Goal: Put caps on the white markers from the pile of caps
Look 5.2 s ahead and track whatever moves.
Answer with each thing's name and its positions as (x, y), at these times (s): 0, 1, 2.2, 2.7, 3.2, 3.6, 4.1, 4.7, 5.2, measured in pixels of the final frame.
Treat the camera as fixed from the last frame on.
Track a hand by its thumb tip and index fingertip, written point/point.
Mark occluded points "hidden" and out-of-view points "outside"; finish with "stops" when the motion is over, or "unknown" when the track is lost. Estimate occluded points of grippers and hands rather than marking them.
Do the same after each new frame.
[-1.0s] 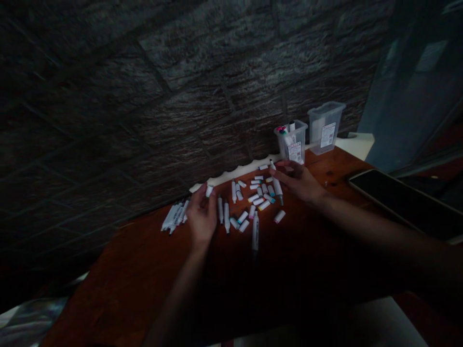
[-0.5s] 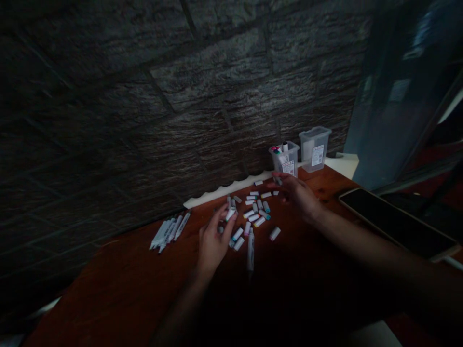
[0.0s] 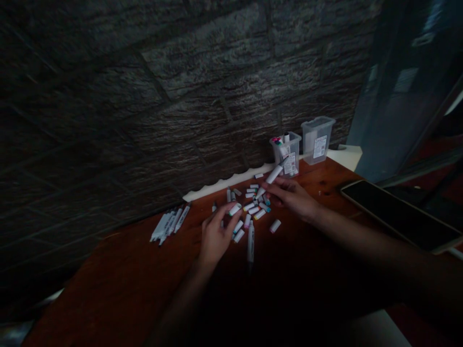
white marker: (271, 178) (264, 202) (275, 205) (275, 207) (274, 205) (276, 209) (276, 206) (278, 206) (289, 190)
white marker cap: (235, 209) (242, 215) (249, 222) (249, 220) (249, 219) (250, 221) (251, 219) (250, 219) (227, 223)
left hand: (239, 216)/(238, 207) (246, 221)/(246, 213) (253, 227)/(254, 217) (252, 223)/(254, 215) (252, 224)/(255, 215) (252, 225)/(255, 217) (253, 223)/(256, 215) (252, 221)/(253, 213) (236, 214)/(239, 208)
right hand: (263, 188)/(264, 194) (256, 216)/(249, 211) (261, 205)/(263, 216) (256, 212)/(257, 223) (255, 212)/(263, 225) (257, 214)/(261, 228) (254, 211)/(255, 223) (254, 211)/(242, 212) (261, 196)/(252, 204)

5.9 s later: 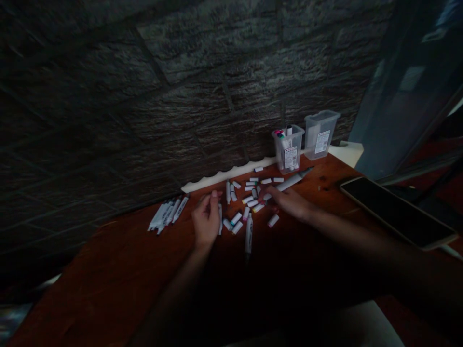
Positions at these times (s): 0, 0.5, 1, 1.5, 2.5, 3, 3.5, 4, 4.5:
white marker: (290, 182) (290, 179) (293, 175) (272, 195) (279, 182) (280, 176) (278, 182) (261, 193) (257, 196)
left hand: (214, 195)/(222, 195) (220, 195)/(228, 196) (221, 196)/(230, 196) (222, 196)/(230, 197) (227, 199)/(236, 200) (229, 200)/(237, 201) (230, 200)/(238, 201) (241, 206)/(245, 201) (243, 210)/(246, 201)
right hand: (261, 187)/(259, 202) (264, 175)/(261, 202) (267, 186)/(269, 203) (262, 201)/(263, 210) (259, 189)/(268, 208) (260, 186)/(272, 204) (260, 191)/(266, 204) (260, 197)/(256, 197) (263, 200)/(261, 200)

